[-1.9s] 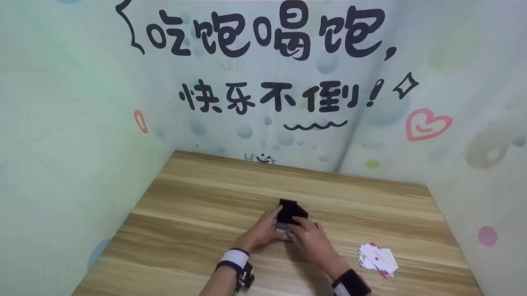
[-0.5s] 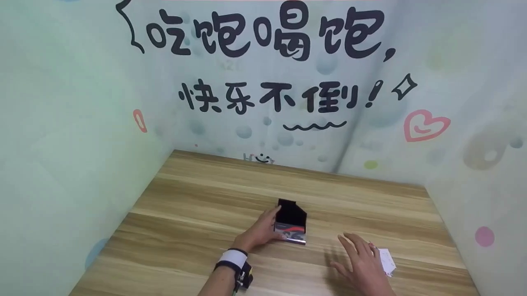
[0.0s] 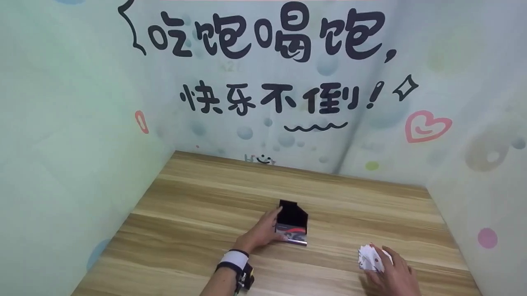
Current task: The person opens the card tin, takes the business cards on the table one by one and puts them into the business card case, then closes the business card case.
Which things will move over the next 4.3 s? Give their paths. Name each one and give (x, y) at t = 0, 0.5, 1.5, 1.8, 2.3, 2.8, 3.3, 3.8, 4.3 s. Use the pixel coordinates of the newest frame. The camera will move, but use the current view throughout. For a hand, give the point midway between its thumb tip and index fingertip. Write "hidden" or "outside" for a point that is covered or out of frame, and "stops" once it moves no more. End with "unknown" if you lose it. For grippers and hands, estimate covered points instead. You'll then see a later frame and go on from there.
white business card with red marks: (376, 257) (379, 260) (376, 260) (373, 256) (367, 253) (356, 245) (343, 242) (330, 237) (308, 225)
right hand: (368, 254) (378, 260) (383, 260) (383, 256) (376, 254) (366, 245) (351, 240) (338, 234) (318, 222)

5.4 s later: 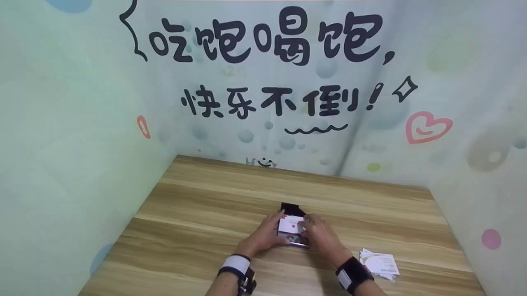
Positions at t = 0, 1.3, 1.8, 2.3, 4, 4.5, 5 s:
right hand: (300, 222) (296, 233) (299, 235) (311, 235) unknown

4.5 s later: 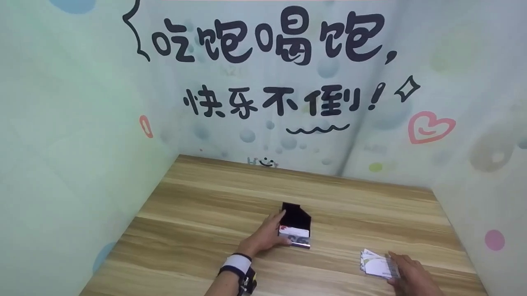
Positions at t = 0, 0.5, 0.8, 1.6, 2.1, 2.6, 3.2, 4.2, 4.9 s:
white business card with gold curve: (381, 267) (379, 265) (379, 264) (352, 246) (329, 229) (315, 223) (298, 221) (294, 224) (293, 230)
right hand: (385, 263) (387, 264) (385, 264) (357, 242) (334, 226) (321, 219) (304, 216) (300, 218) (298, 226)

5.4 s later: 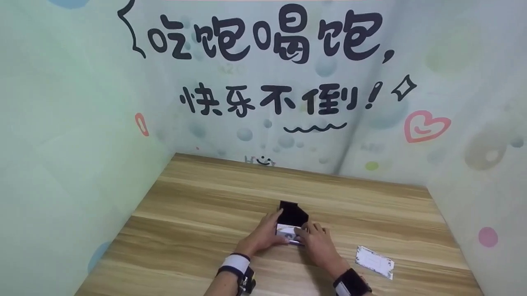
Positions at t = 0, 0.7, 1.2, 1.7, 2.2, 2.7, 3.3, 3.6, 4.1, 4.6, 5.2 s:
white business card with floral border: (375, 262) (375, 262) (375, 262) (375, 262) (372, 262) (369, 262) (373, 264) (372, 263) (372, 259) (375, 244) (368, 252)
right hand: (294, 228) (310, 229) (340, 239) (361, 252) (374, 257) (373, 255) (375, 254) (374, 253) (374, 250) (377, 238) (370, 243)

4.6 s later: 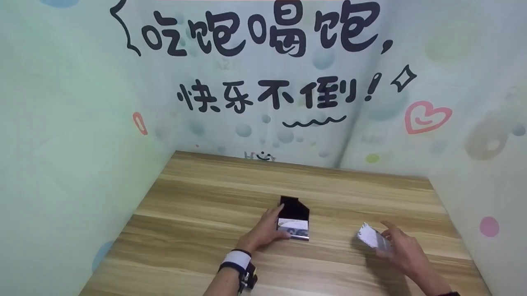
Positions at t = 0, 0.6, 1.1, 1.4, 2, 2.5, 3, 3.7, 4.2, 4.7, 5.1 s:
white business card with floral border: (373, 238) (367, 247) (360, 240) (346, 234) (317, 224) (302, 217) (291, 218) (289, 221) (289, 224) stops
right hand: (378, 230) (371, 236) (364, 228) (350, 224) (318, 215) (302, 208) (292, 209) (293, 216) (291, 221) (291, 224) (299, 223)

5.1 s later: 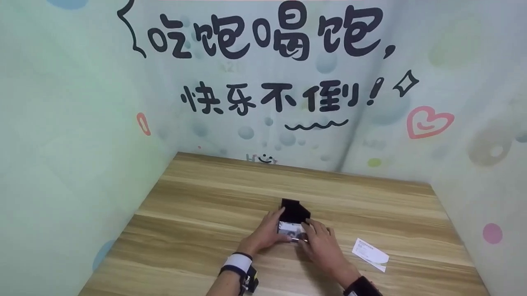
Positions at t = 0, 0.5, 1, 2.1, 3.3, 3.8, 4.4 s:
white business card with dark corner stripe: (371, 255) (371, 255) (371, 255) (365, 254) (350, 246) (337, 231) (314, 222)
right hand: (300, 226) (323, 240) (354, 249) (372, 252) (359, 242) (345, 228) (322, 219)

